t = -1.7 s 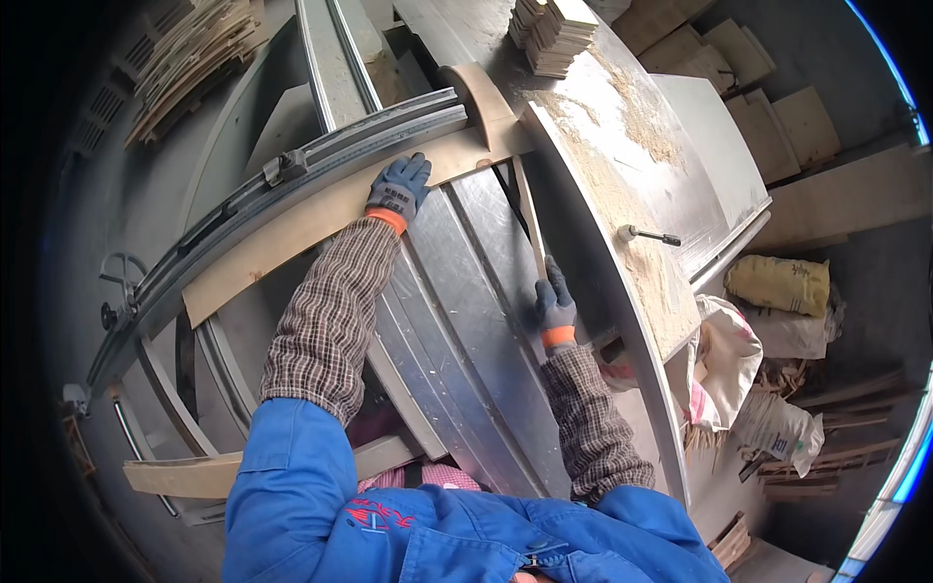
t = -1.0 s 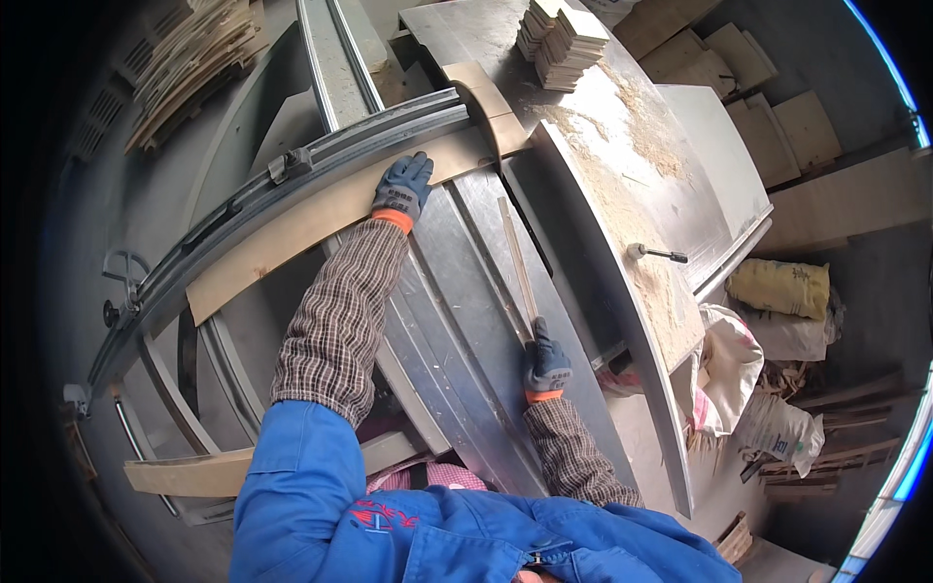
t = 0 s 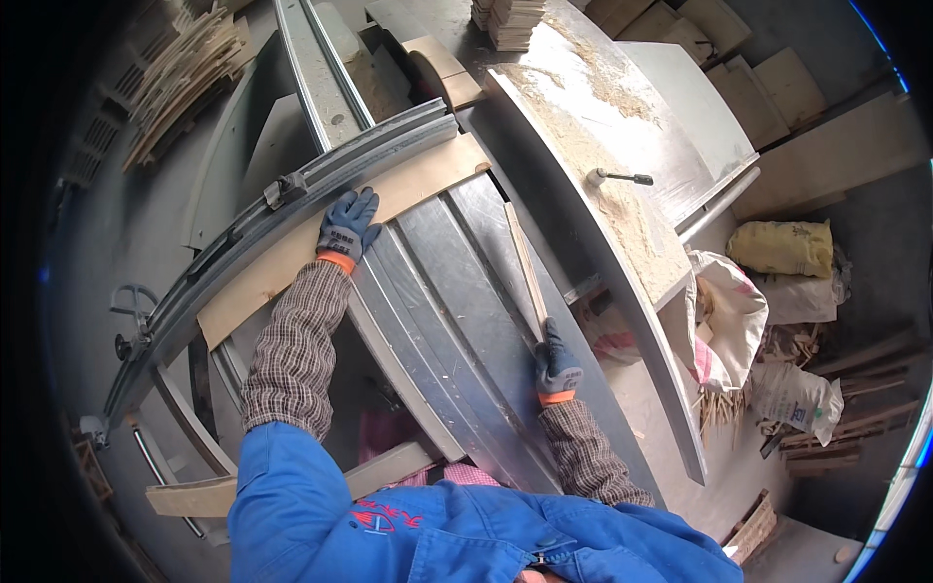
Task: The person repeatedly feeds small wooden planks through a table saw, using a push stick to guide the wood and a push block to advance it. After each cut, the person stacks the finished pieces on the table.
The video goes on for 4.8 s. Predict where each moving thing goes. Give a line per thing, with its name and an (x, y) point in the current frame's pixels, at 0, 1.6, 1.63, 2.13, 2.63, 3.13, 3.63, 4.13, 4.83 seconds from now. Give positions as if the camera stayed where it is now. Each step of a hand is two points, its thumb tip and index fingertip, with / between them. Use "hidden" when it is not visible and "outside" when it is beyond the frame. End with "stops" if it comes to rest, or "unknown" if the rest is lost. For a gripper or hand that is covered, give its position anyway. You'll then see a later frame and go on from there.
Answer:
flat wooden plank: (338, 222) (333, 182) (331, 181) (331, 177) (344, 191) (366, 210) (377, 199) (364, 180) (352, 169)
thin wooden push stick: (526, 267) (498, 176) (494, 172) (507, 222) (517, 246) (534, 249) (522, 219) (510, 200) (513, 193)
metal sliding saw table with crosscut fence: (464, 328) (444, 272) (443, 271) (447, 273) (450, 301) (466, 323) (466, 315) (453, 293) (448, 278)
left hand: (373, 227)/(373, 197) (398, 165)/(398, 141) (397, 164)/(397, 140) (398, 165)/(399, 139) (359, 212)/(354, 176) (396, 216)/(395, 188) (412, 204)/(414, 177) (403, 185)/(403, 159) (397, 168)/(397, 141)
right hand: (541, 348)/(548, 322) (510, 235)/(518, 217) (507, 230)/(515, 211) (518, 301)/(525, 276) (533, 327)/(538, 303) (546, 326)/(554, 300) (538, 284)/(543, 262) (525, 263)/(531, 242) (519, 271)/(527, 244)

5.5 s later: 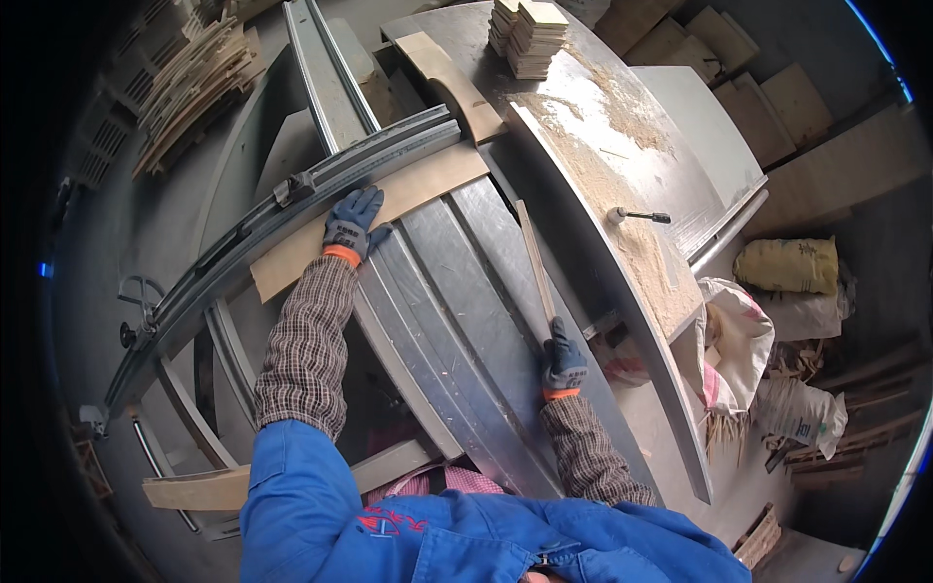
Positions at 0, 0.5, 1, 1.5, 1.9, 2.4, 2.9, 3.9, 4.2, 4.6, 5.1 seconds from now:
flat wooden plank: (372, 208) (405, 241) (426, 225) (404, 199) (383, 182) (375, 180) (393, 206) (442, 215) (432, 201) (420, 182) (393, 176)
thin wooden push stick: (536, 262) (559, 291) (551, 259) (528, 232) (513, 206) (526, 254) (544, 282) (556, 257) (544, 244) (535, 220) (521, 205)
metal sliding saw table with crosscut fence: (464, 328) (486, 353) (491, 347) (475, 323) (466, 301) (469, 308) (471, 330) (489, 346) (482, 334) (481, 312) (470, 300)
left hand: (386, 228)/(380, 192) (414, 248)/(410, 217) (446, 230)/(441, 201) (433, 211)/(427, 183) (425, 191)/(421, 164) (406, 204)/(399, 169) (390, 233)/(383, 197) (445, 230)/(438, 205) (441, 219)/(434, 195) (438, 200)/(432, 176) (426, 186)/(421, 162)
right hand: (549, 347)/(555, 323) (567, 359)/(575, 334) (562, 321)/(568, 298) (547, 300)/(550, 278) (534, 274)/(540, 251) (544, 339)/(549, 314) (558, 359)/(563, 335) (567, 316)/(571, 295) (560, 305)/(564, 285) (554, 285)/(556, 267) (539, 269)/(544, 249)

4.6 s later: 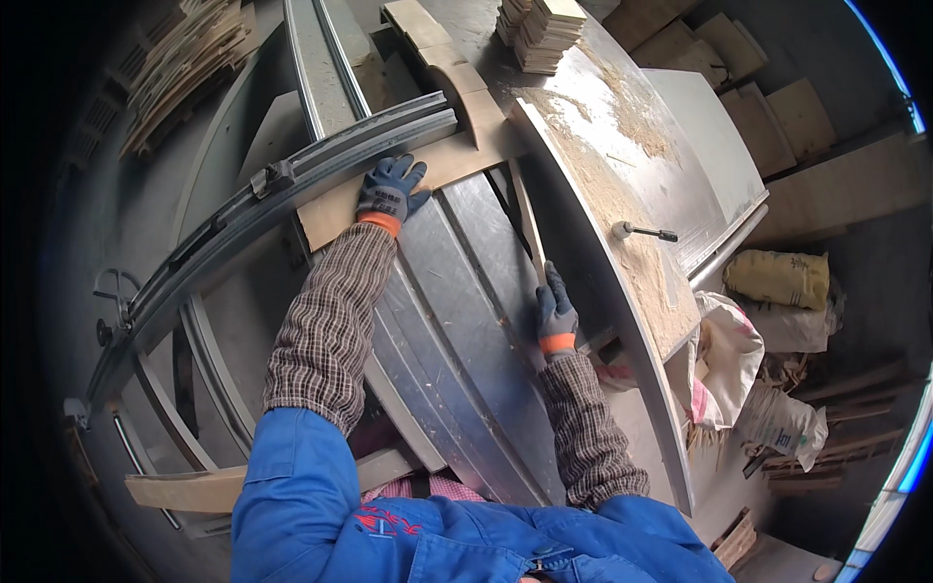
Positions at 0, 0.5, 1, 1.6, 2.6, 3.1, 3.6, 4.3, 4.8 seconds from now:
flat wooden plank: (404, 175) (375, 166) (363, 186) (313, 208) (313, 208) (313, 208) (313, 208) outside (317, 28)
thin wooden push stick: (528, 222) (520, 208) (556, 380) (437, 113) stops
metal sliding saw table with crosscut fence: (464, 315) (455, 301) (461, 316) (453, 323) (439, 273) (420, 199) (390, 168) (349, 118) (344, 117)
left hand: (423, 193)/(418, 167) (411, 177)/(407, 150) (371, 226)/(367, 193) (376, 484)/(356, 451) (329, 403)/(334, 405) (303, 328)/(308, 329) (281, 278)/(286, 279) (263, 224)/(267, 232) (263, 210)/(266, 216)
right hand: (544, 290)/(546, 271) (528, 273)/(534, 251) (567, 438)/(584, 418) (457, 401)/(444, 373) (443, 364)/(435, 335) (412, 269)/(406, 251) (382, 213)/(378, 198) (325, 52)/(335, 33) (321, 48)/(325, 34)

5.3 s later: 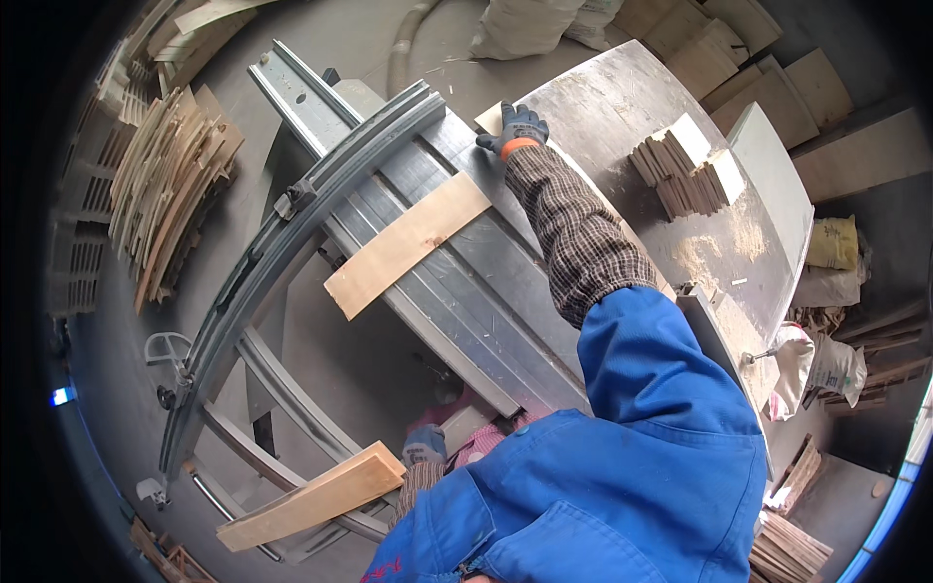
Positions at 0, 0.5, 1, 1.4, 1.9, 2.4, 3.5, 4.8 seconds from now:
bunch of small cut wood pieces: (499, 122) (534, 158) (582, 174) (566, 156) (701, 118) (701, 127) (706, 142) (706, 142)
bunch of small cut wood pieces: (628, 257) (628, 257) (628, 257) (628, 257) (628, 257) (628, 257) (640, 252) (526, 160)
right hand: (479, 142)/(507, 103) (517, 169)/(546, 121) (563, 191)/(593, 139) (562, 181)/(586, 125) (689, 134)/(712, 91) (690, 150)/(710, 109) (705, 303)/(696, 316) (565, 211)/(579, 159)

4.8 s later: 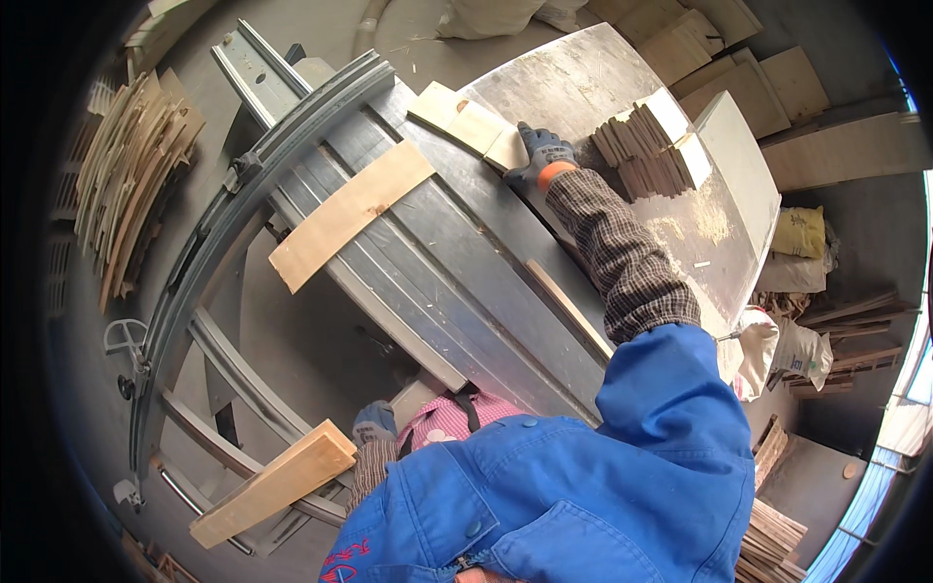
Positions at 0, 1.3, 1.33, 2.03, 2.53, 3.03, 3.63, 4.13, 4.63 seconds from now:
metal sliding saw table with crosscut fence: (452, 277) (452, 277) (452, 277) (452, 277) (452, 277) (473, 272) (504, 313) (510, 338) (550, 373)
bunch of small cut wood pieces: (474, 127) (493, 88) (509, 86) (560, 92) (576, 119) (600, 164) stops
left hand: (383, 410)/(384, 412) (385, 402)/(384, 399) (385, 402)/(384, 399) (387, 397)/(387, 400) (388, 408)/(388, 407) (380, 418)/(378, 416) (408, 443)/(397, 435) (419, 451)/(408, 446) (487, 498)/(475, 490)
right hand: (511, 176)/(527, 124) (481, 114)/(509, 66) (498, 110)/(531, 66) (553, 87)/(548, 75) (548, 101)/(550, 72) (585, 401)/(583, 394) (587, 447)/(589, 440) (606, 465)/(608, 459) (657, 467)/(672, 458)

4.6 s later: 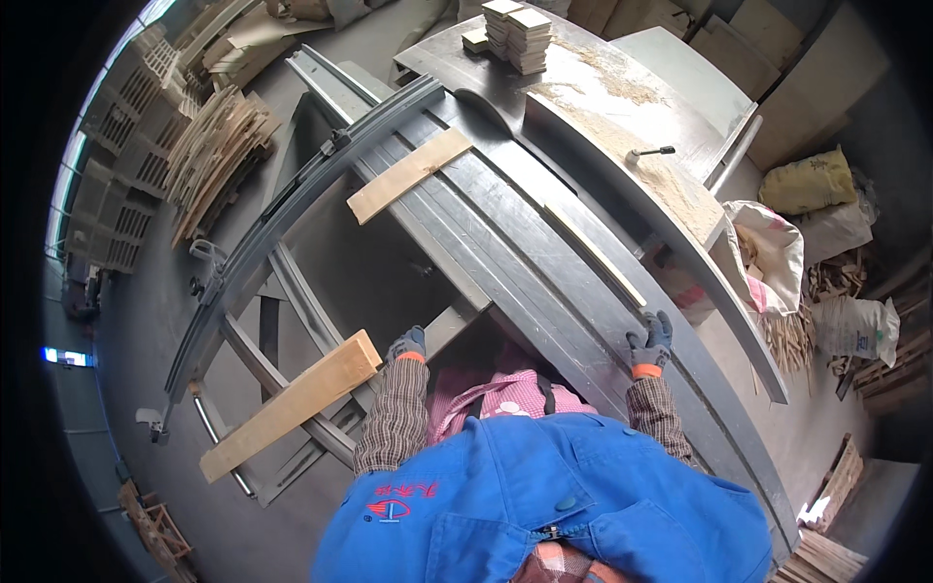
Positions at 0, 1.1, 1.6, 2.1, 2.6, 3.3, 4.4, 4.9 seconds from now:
flat wooden plank: (410, 173) (458, 242) (486, 219) (497, 193) (490, 189) (479, 177) (450, 170) (457, 183)
thin wooden push stick: (598, 254) (654, 309) (644, 275) (610, 212) (597, 204) (576, 188) (579, 222) (599, 251)
metal sliding saw table with crosscut fence: (510, 240) (553, 305) (563, 317) (565, 321) (559, 314) (546, 301) (518, 286) (526, 302)
left hand: (417, 328)/(413, 332) (482, 288)/(458, 258) (512, 235)/(492, 206) (529, 198)/(518, 182) (523, 188)/(510, 176) (507, 173)/(496, 161) (442, 194)/(441, 174) (439, 213)/(449, 195)
right hand: (630, 332)/(645, 315) (666, 362)/(664, 365) (667, 334)/(663, 318) (642, 259)/(639, 240) (630, 247)/(627, 228) (606, 231)/(603, 214) (615, 280)/(612, 258) (634, 307)/(631, 284)

